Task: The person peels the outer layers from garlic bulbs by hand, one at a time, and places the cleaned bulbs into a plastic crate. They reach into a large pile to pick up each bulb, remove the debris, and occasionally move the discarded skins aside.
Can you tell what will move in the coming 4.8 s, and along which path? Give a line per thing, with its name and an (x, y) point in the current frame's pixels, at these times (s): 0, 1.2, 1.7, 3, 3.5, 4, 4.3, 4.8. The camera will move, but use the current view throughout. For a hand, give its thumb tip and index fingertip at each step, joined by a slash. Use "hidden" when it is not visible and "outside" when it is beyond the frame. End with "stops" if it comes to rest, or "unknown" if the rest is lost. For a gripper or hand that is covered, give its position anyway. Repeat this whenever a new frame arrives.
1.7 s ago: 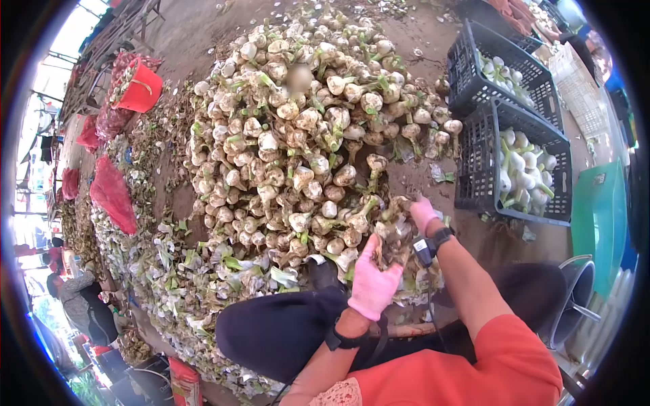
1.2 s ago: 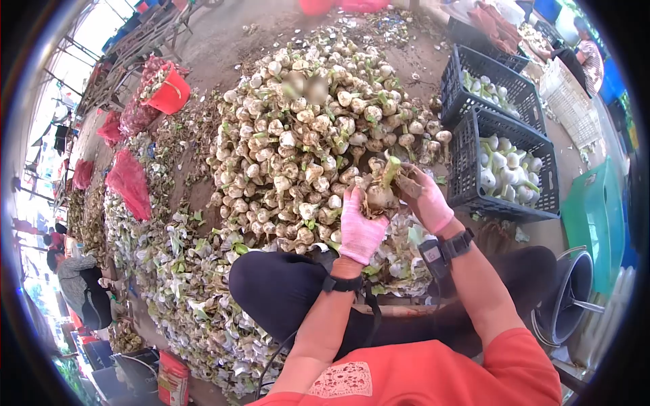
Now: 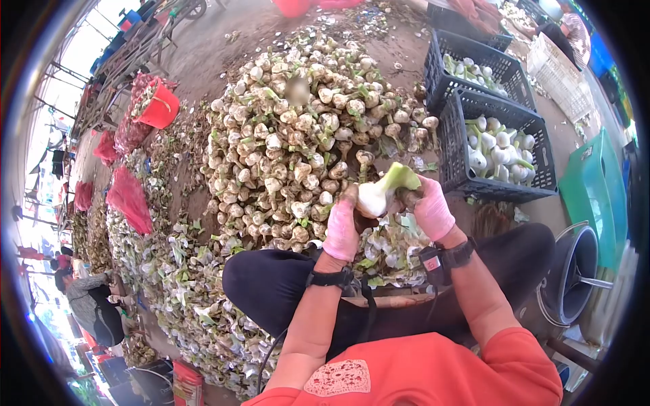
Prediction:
garlic bulb with short stalk: (375, 197) (392, 206) (387, 214) hidden hidden hidden hidden hidden
garlic bulb with green stalk: (365, 159) (365, 159) (365, 159) (365, 159) (382, 187) (355, 177) (378, 185) (386, 195)
left hand: (353, 187)/(372, 188) (395, 221)/(387, 189) (371, 208)/(386, 195) (398, 227)/(392, 208) (383, 220)/(374, 199) (365, 196)/(344, 166) (380, 202)/(365, 177) (375, 208)/(377, 183)
right hand: (406, 194)/(394, 182) (412, 202)/(404, 191) (408, 201)/(403, 189) (389, 164)/(388, 155) (389, 193)/(391, 182) (373, 172)/(364, 161) (384, 176)/(379, 160) (413, 191)/(403, 174)

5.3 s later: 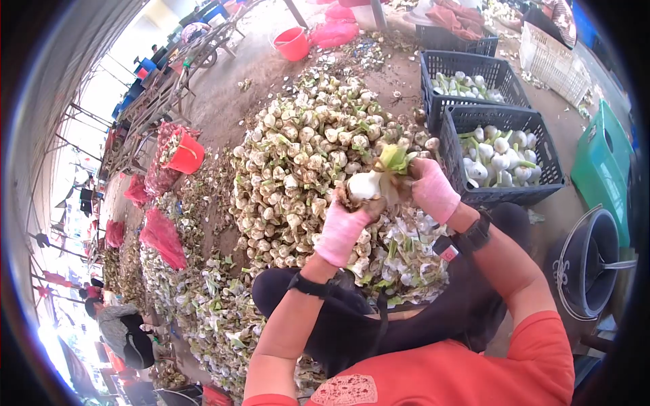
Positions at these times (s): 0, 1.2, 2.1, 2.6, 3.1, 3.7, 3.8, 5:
garlic bulb with green stalk: (368, 185) (391, 215) (474, 145) (480, 134) stops
garlic bulb with long stalk: hidden hidden hidden (368, 225) (371, 206) (376, 195) (375, 195) (381, 196)
left hand: (372, 197)/(368, 183) (381, 202)/(394, 196) (350, 198)/(346, 190) (324, 196)/(322, 186) (364, 209)/(352, 190) (383, 209)/(366, 187) (383, 209)/(365, 187) (358, 196)/(372, 192)
right hand: (400, 182)/(391, 172) (408, 201)/(404, 190) (457, 169)/(453, 157) (382, 231)/(370, 220) (386, 216)/(376, 210) (382, 190)/(372, 181) (380, 194)/(371, 183) (403, 192)/(395, 176)

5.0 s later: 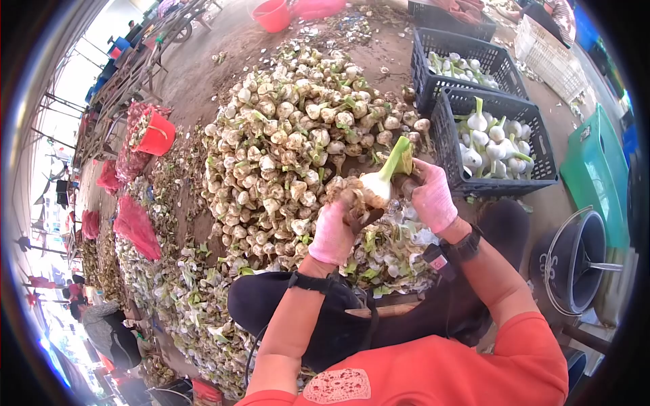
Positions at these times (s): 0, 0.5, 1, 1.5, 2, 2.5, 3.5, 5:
garlic bulb with long stalk: (377, 188) (386, 207) (386, 205) (387, 223) (387, 209) (390, 209) (479, 128) hidden
left hand: (352, 189)/(366, 183) (393, 227)/(381, 189) (386, 217)/(379, 188) (375, 216)/(378, 188) (397, 228)/(383, 188) (392, 215)/(372, 180) (404, 262)/(410, 250) (373, 208)/(360, 173)
right hand: (402, 183)/(393, 165) (408, 183)/(403, 172) (411, 201)/(398, 190) (404, 213)/(401, 202) (397, 207)/(388, 189) (407, 220)/(393, 180) (478, 142)/(472, 128) (377, 172)/(367, 161)

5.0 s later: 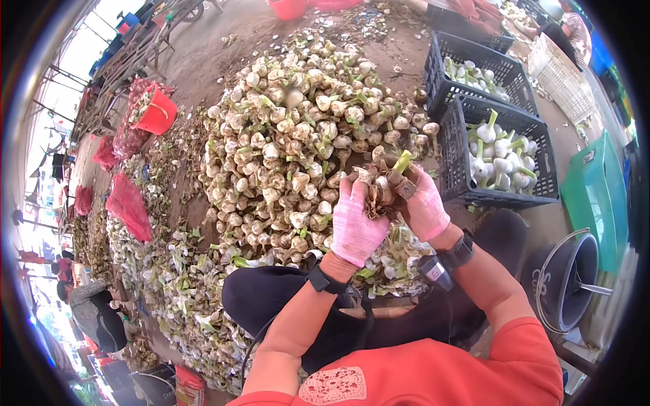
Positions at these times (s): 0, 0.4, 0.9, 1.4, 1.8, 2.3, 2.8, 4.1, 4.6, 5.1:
garlic bulb with green stalk: (385, 187) (377, 184) (383, 184) (392, 204) (399, 204) (389, 208) (393, 217) hidden hidden hidden
small garlic bulb: hidden hidden hidden hidden hidden hidden hidden (376, 214) (356, 216) (381, 193)
left hand: (383, 209)/(375, 172) (383, 200)/(368, 169) (344, 177)/(369, 177) (398, 219)/(393, 188) (403, 226)/(393, 185) (383, 211)/(385, 189) (394, 229)/(380, 186) (396, 278)/(398, 259) (385, 269)/(394, 250) (369, 222)/(378, 191)
right hand: (393, 173)/(382, 160) (396, 179)/(388, 160) (409, 178)/(402, 161) (414, 179)/(407, 162) (420, 201)/(408, 181) (409, 204)/(407, 191) (420, 206)/(408, 188) (398, 209)/(394, 206) (364, 226)/(358, 209) (395, 202)/(374, 186)

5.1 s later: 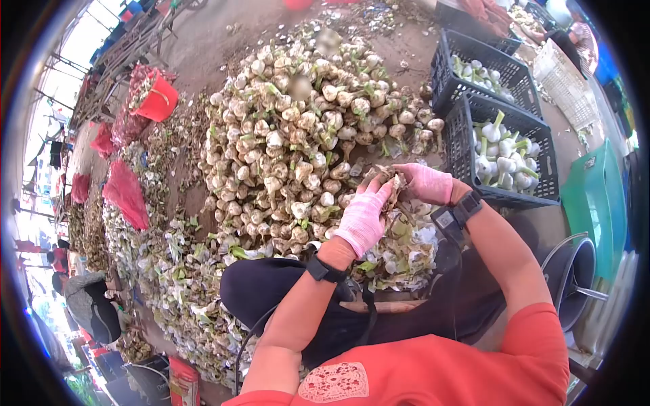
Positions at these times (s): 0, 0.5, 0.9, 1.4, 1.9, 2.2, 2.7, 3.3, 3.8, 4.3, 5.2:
small garlic bulb: (389, 184) (388, 186) (384, 180) (387, 179) (380, 180) (390, 184) (402, 187) (402, 196) hidden hidden hidden
garlic bulb with long stalk: hidden hidden hidden hidden hidden hidden hidden hidden hidden (361, 201) (377, 193)
left hand: (375, 213)/(385, 182) (395, 202)/(381, 176) (380, 194)/(372, 170) (392, 196)/(381, 168) (368, 177)/(382, 173) (396, 197)/(392, 177) (397, 199)/(395, 179) (392, 207)/(399, 184) (368, 196)/(369, 185) (315, 182)/(294, 148) (372, 218)/(369, 176)
right hand: (402, 194)/(381, 177) (403, 190)/(395, 172) (396, 168)/(382, 164) (404, 181)/(397, 170) (407, 187)/(394, 174) (418, 180)/(407, 162) (419, 190)/(408, 172) (415, 194)/(417, 178) (419, 192)/(415, 181) (375, 204)/(364, 196) (395, 193)/(382, 187)

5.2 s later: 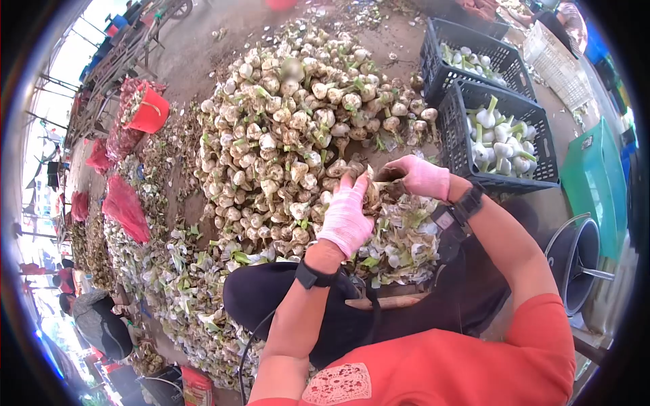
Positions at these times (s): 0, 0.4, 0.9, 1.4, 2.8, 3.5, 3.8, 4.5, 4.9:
garlic bulb with long stalk: (374, 189) (384, 180) (374, 180) (379, 175) (397, 192) (406, 211) (398, 200) hidden hidden
left hand: (370, 215)/(364, 172) (390, 200)/(375, 168) (380, 191)/(371, 165) (371, 175)/(373, 167) (390, 197)/(387, 180) (408, 226)/(401, 196) (401, 217)/(389, 185) (393, 227)/(383, 198) (397, 248)/(389, 212)
right hand: (392, 188)/(378, 182) (408, 171)/(392, 165) (391, 169)/(376, 160) (407, 181)/(397, 169) (419, 192)/(416, 182) (417, 211)/(408, 206) (409, 208)/(396, 190) (448, 116)/(438, 102) (411, 183)/(410, 173)

